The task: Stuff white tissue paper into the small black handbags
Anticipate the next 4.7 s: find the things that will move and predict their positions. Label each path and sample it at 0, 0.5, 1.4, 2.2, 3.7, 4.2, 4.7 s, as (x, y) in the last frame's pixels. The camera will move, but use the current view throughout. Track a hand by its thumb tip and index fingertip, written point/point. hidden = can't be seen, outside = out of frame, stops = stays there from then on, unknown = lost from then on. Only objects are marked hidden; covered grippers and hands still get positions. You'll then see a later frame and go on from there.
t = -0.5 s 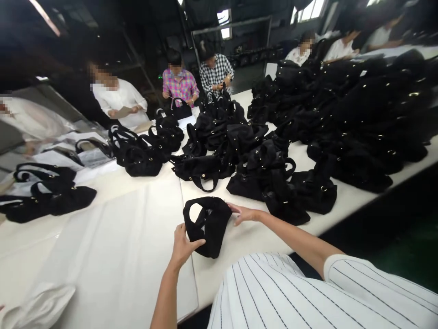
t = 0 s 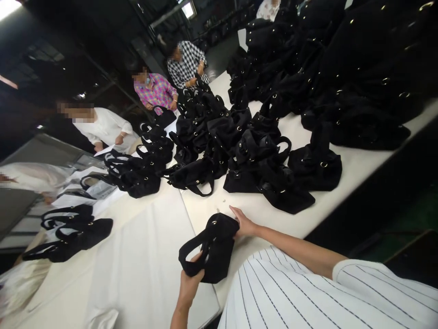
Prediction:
small black handbag: (214, 249) (213, 262) (207, 258) (160, 231) (134, 202) stops
left hand: (204, 269)/(202, 252) (195, 282)/(200, 264) (189, 265)/(191, 259) (159, 249)/(151, 241) unknown
right hand: (235, 241)/(230, 207) (237, 254)/(222, 217) unknown

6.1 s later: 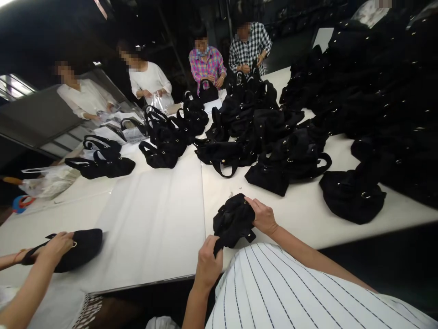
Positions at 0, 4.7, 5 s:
small black handbag: (234, 222) (255, 213) (250, 206)
left hand: (218, 248)/(224, 242) (228, 201)/(231, 204) (234, 215)/(242, 215)
right hand: (251, 209)/(246, 197) (271, 214)/(269, 209) (257, 207)/(257, 202)

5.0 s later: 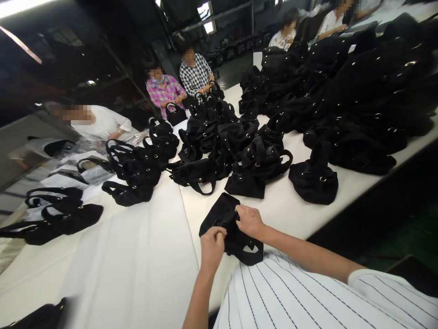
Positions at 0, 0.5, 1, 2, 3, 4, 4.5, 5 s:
small black handbag: (226, 227) (221, 227) (222, 239) (240, 230) (235, 220) stops
white tissue paper sheet: (133, 265) (133, 265) (133, 265) (133, 265) (133, 265) (139, 267) (149, 261) (144, 263)
left hand: (219, 237)/(226, 234) (223, 218)/(228, 221) (216, 228)/(222, 241) (223, 242)/(215, 231) (168, 269)/(170, 265) outside/(75, 324) (75, 294)/(69, 305) unknown
right hand: (240, 219)/(238, 215) (229, 226)/(227, 224) (231, 205)/(226, 215) (233, 225)/(218, 211) outside (169, 233)/(171, 231) (187, 215)/(198, 210) (159, 233)/(169, 231)

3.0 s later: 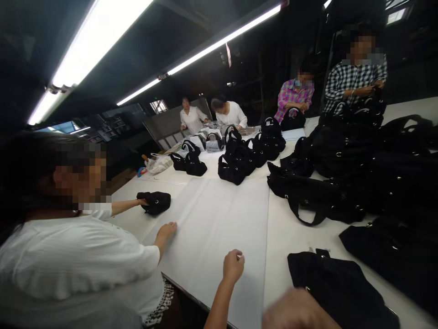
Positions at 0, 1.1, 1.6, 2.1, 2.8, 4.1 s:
white tissue paper sheet: (219, 238) (214, 226) (222, 229) (221, 227) (243, 246) (352, 224)
left hand: (242, 254)/(243, 252) (166, 228)/(175, 224) (182, 208)/(177, 211) unknown
right hand: (251, 298)/(247, 299) (247, 223)/(247, 221) (273, 221)/(282, 225) (244, 217)/(249, 221) (241, 241)/(241, 236) (335, 195)/(294, 170)

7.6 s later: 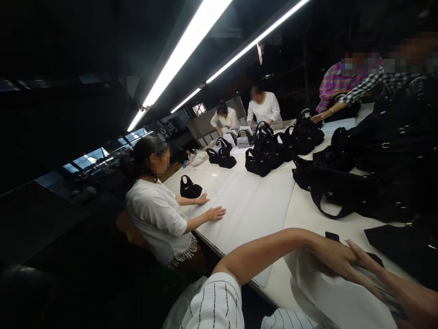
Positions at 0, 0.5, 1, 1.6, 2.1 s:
small black handbag: (356, 256) (356, 256) (356, 256) (348, 273) (345, 263)
white tissue paper sheet: (339, 288) (384, 281) outside outside outside

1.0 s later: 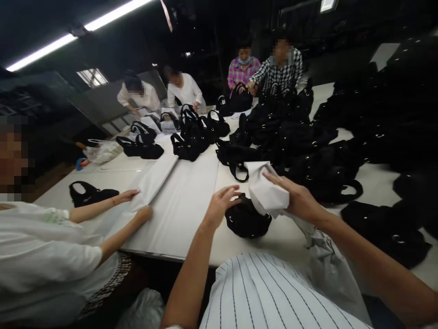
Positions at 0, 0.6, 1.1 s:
white tissue paper sheet: (281, 196) (293, 193) (274, 235)
left hand: (235, 194)/(238, 190) (244, 232)/(238, 204) (234, 215)/(234, 210)
right hand: (277, 201)/(270, 174) (290, 190)/(284, 171) (260, 240)/(246, 237)

